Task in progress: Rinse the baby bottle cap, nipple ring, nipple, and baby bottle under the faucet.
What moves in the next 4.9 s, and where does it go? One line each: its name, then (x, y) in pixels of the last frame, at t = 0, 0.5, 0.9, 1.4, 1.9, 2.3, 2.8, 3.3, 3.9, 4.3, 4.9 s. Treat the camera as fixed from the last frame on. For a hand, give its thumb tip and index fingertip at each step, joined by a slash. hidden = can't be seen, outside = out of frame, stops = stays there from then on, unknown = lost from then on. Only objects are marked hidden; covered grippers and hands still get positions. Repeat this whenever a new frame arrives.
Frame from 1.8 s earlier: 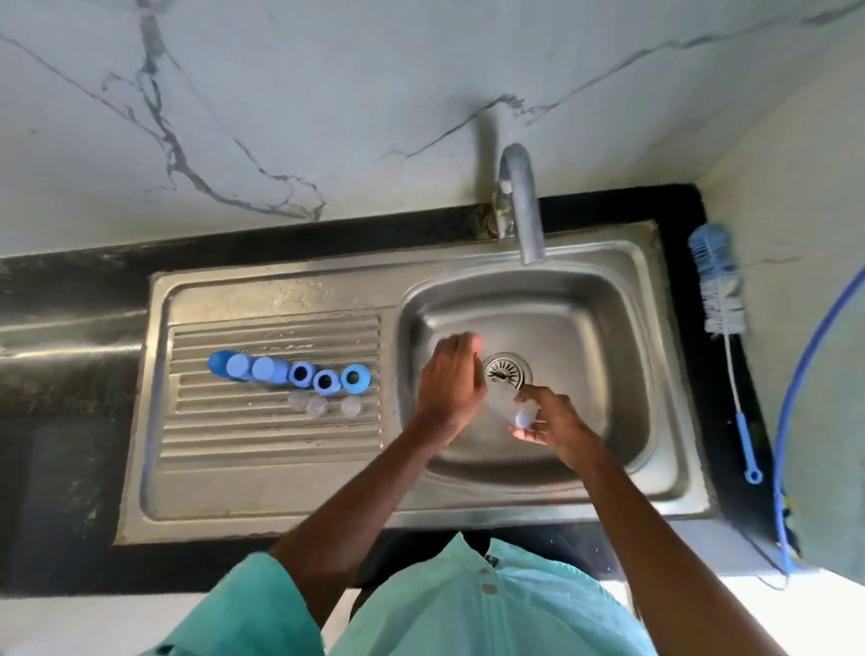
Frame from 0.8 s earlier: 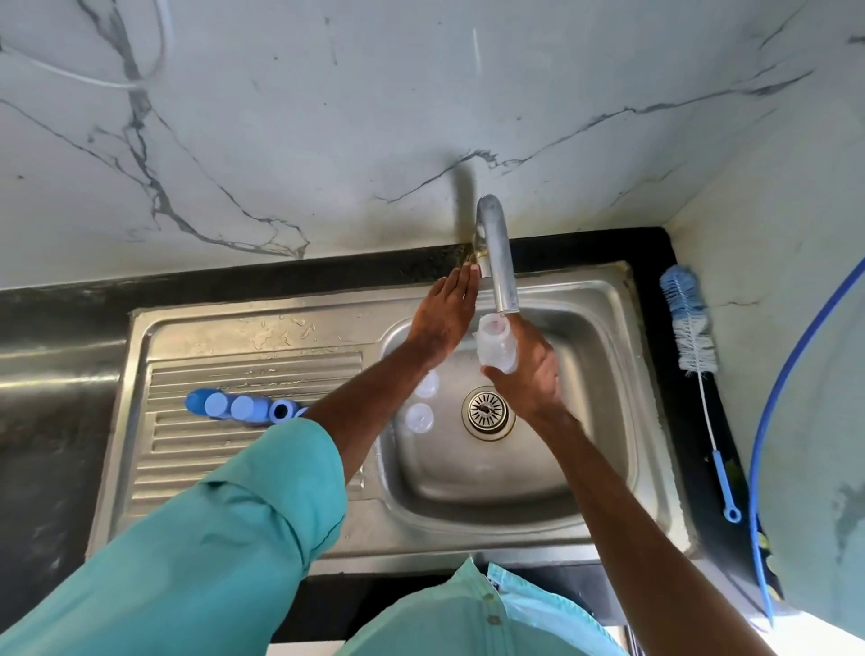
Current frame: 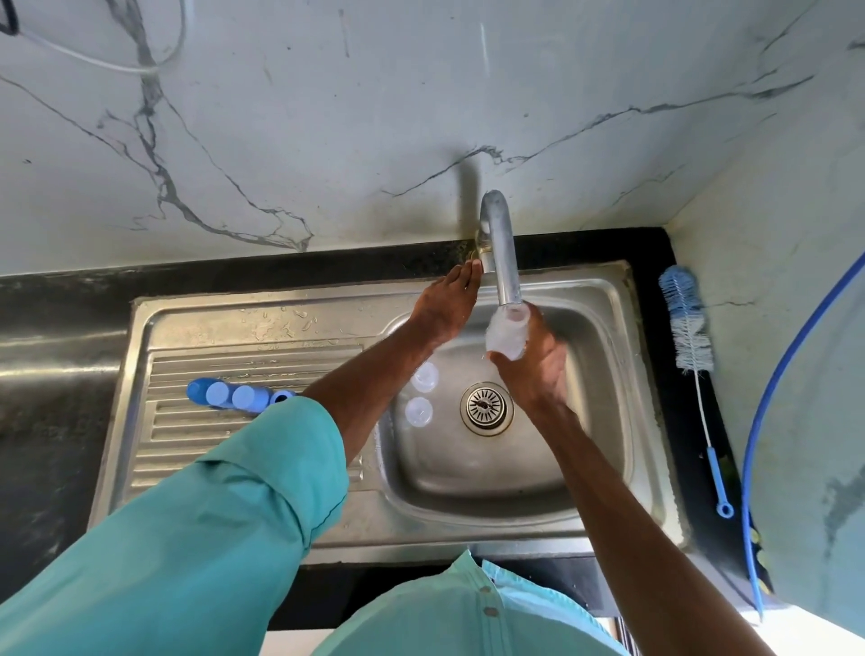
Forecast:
clear baby bottle: (507, 333) (489, 350) (501, 334) (488, 340) (493, 335) (496, 334) (505, 340) (503, 332) (504, 344) (507, 335) (493, 334)
left hand: (456, 312)/(470, 265) (459, 312)/(471, 261) (453, 321)/(475, 258) (457, 313)/(473, 260) (472, 286)/(476, 282) (515, 302)/(499, 304) (534, 318)/(523, 315) (476, 299)/(488, 314) (510, 303)/(488, 298) (521, 310)/(507, 294) (461, 306)/(457, 303)
right hand: (495, 345)/(516, 310) (478, 343)/(501, 323) (509, 315)/(472, 345) (479, 363)/(504, 308) (502, 310)/(477, 339) (513, 319)/(472, 347) (515, 332)/(478, 355) (499, 328)/(510, 318) (508, 323)/(481, 340) (512, 312)/(480, 339) (479, 344)/(499, 315)

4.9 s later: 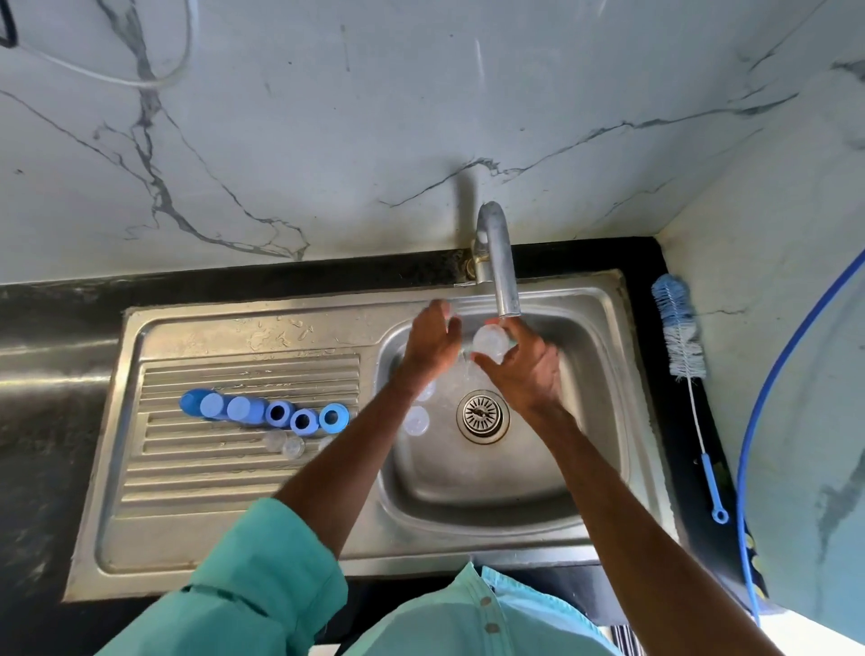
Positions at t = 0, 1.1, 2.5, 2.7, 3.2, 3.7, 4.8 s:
clear baby bottle: (492, 344) (488, 380) (205, 331) (213, 325) stops
clear baby bottle: (415, 421) (415, 421) (415, 421) (415, 421) (415, 421) (415, 421) (507, 387)
left hand: (459, 315)/(454, 312) (500, 413)/(492, 360) (179, 382)/(180, 361) (191, 379)/(194, 361) (197, 382)/(207, 368) (333, 371)/(344, 364) (478, 319)/(493, 289)
right hand: (477, 353)/(497, 325) (491, 368)/(467, 387) (194, 352)/(213, 317) (202, 347)/(222, 311) (221, 353)/(239, 307) (371, 364)/(366, 350) (523, 390)/(517, 401)

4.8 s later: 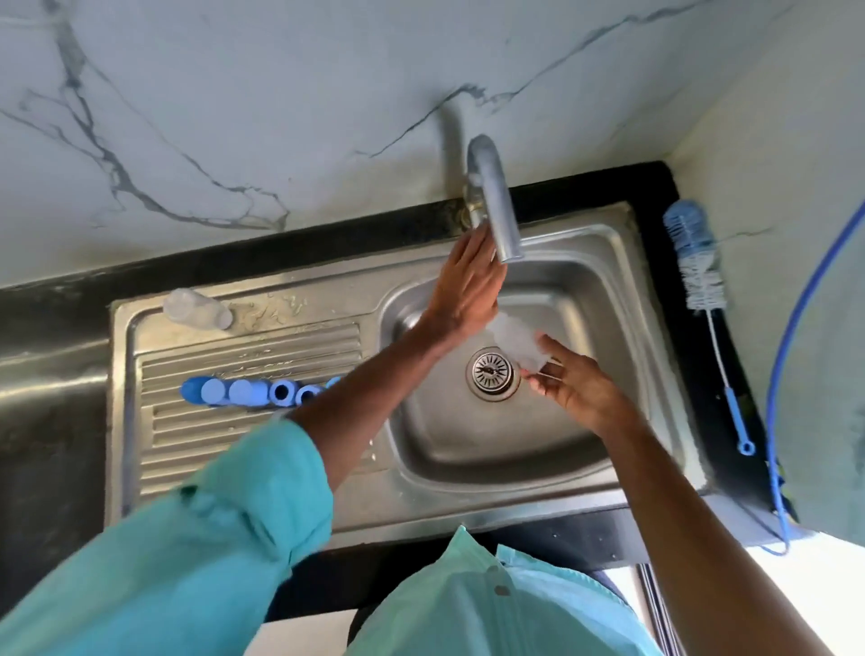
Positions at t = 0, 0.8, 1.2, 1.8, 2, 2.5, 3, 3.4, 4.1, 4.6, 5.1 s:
clear baby bottle: (516, 339) (511, 290) (501, 293) (506, 286) (504, 293) (513, 307) (500, 308) (497, 294) (501, 303) (495, 295) (501, 288)
small metal faucet lever: hidden (480, 224) (479, 223) (476, 223) (475, 224) (462, 234) stops
left hand: (479, 270)/(493, 235) (455, 278)/(478, 226) (462, 280)/(480, 223) (471, 289)/(481, 218) (470, 288)/(479, 216) (506, 280)/(514, 294) (493, 280)/(503, 266) (476, 277)/(489, 272) (464, 268)/(485, 275) (462, 280)/(475, 283) (463, 290)/(476, 289)
right hand: (534, 340)/(529, 353) (499, 312)/(516, 276) (497, 304)/(507, 272) (497, 304)/(515, 265) (496, 311)/(511, 273) (523, 291)/(485, 324) (491, 326)/(511, 296) (489, 317)/(511, 269) (514, 292)/(474, 316) (487, 318)/(506, 269) (490, 308)/(516, 261)

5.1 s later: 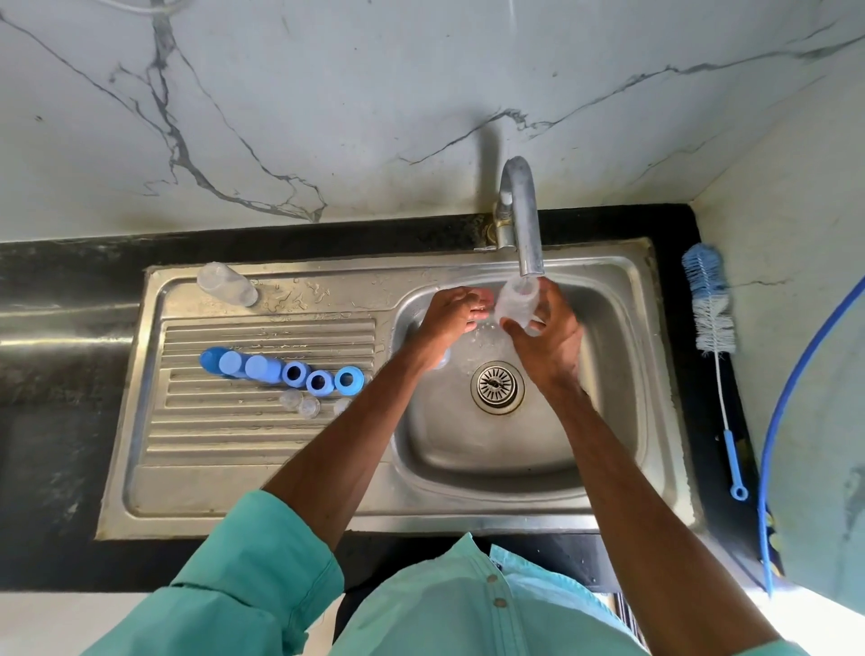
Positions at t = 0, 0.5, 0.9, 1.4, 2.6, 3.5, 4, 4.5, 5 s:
clear baby bottle: (516, 303) (503, 322) (509, 315) (529, 305) (527, 313) (538, 319) (526, 348) (370, 303) (271, 282)
small metal faucet lever: (485, 248) (485, 248) (485, 248) (485, 248) (487, 248) hidden hidden (510, 237) (510, 237)
left hand: (479, 300)/(492, 301) (485, 289)/(496, 297) (541, 304)/(520, 286) (554, 282)/(542, 279) (484, 256)/(481, 252) (488, 263)/(499, 263) (454, 354)/(471, 351) (312, 331)/(335, 322) (233, 317)/(245, 316)
right hand: (502, 321)/(533, 280) (500, 309)/(501, 311) (526, 294)/(476, 342) (525, 310)/(501, 321) (538, 294)/(506, 312) (536, 307)/(554, 306) (507, 355)/(557, 328) (344, 322)/(381, 282) (248, 300)/(264, 264)

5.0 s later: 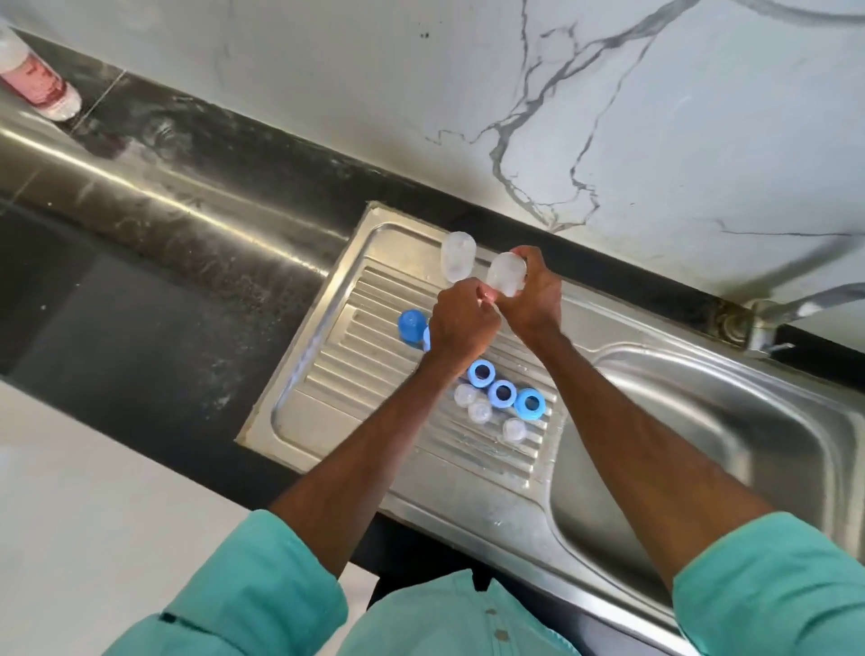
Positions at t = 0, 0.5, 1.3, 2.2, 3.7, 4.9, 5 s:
clear baby bottle with colorful print: hidden hidden (634, 436) (788, 429) (780, 426) (785, 434) (772, 446)
small metal faucet lever: (781, 348) (781, 348) (781, 348) (748, 340) stops
left hand: (481, 299)/(487, 302) (521, 324)/(528, 321) (621, 403)/(636, 394) (708, 369)/(750, 339) (693, 373)/(762, 336) (811, 453)/(800, 441) (824, 455)/(801, 445)
right hand: (482, 284)/(513, 257) (546, 330)/(571, 302) (648, 418)/(637, 443) (774, 441)/(804, 410) (761, 438)/(796, 406) (766, 442)/(770, 450) (759, 438)/(765, 453)

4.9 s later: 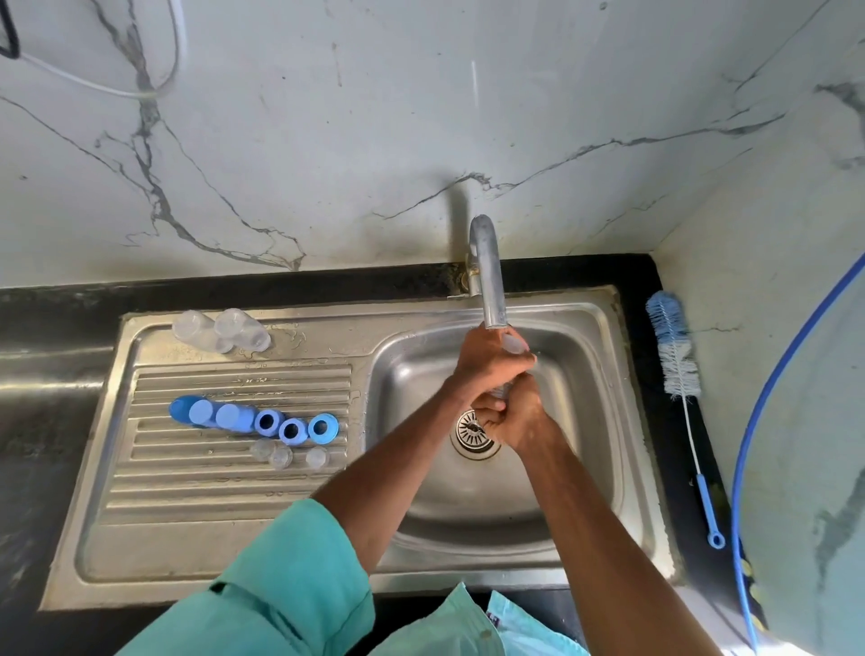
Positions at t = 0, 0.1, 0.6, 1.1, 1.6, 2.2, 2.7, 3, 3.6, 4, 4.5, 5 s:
clear baby bottle with colorful print: (510, 354) (503, 370) (486, 344) (476, 342) (506, 337) (470, 354) (487, 353) (503, 349) (466, 389) (480, 405) (368, 414) (320, 357)
small metal faucet lever: (458, 296) (458, 296) (458, 296) (458, 296) (458, 296) (458, 296) (458, 296) (456, 296) (465, 292) (472, 289) (481, 286) (481, 286)
left hand: (532, 360)/(523, 354) (535, 359)/(524, 357) (500, 321)/(491, 327) (477, 309)/(480, 318) (534, 328)/(523, 323) (446, 352)/(451, 361) (452, 315)/(437, 296) (444, 312)/(445, 313) (482, 345)/(486, 339) (474, 415)/(471, 393) (386, 439)/(375, 397) (269, 402)/(274, 374)
right hand: (501, 368)/(490, 376) (493, 368)/(484, 381) (492, 353)/(480, 369) (488, 321)/(462, 352) (495, 361)/(497, 361) (452, 365)/(477, 339) (475, 364)/(504, 330) (482, 359)/(511, 328) (475, 356)/(471, 372) (481, 407)/(456, 424) (373, 394)/(381, 397) (297, 369)/(332, 338)

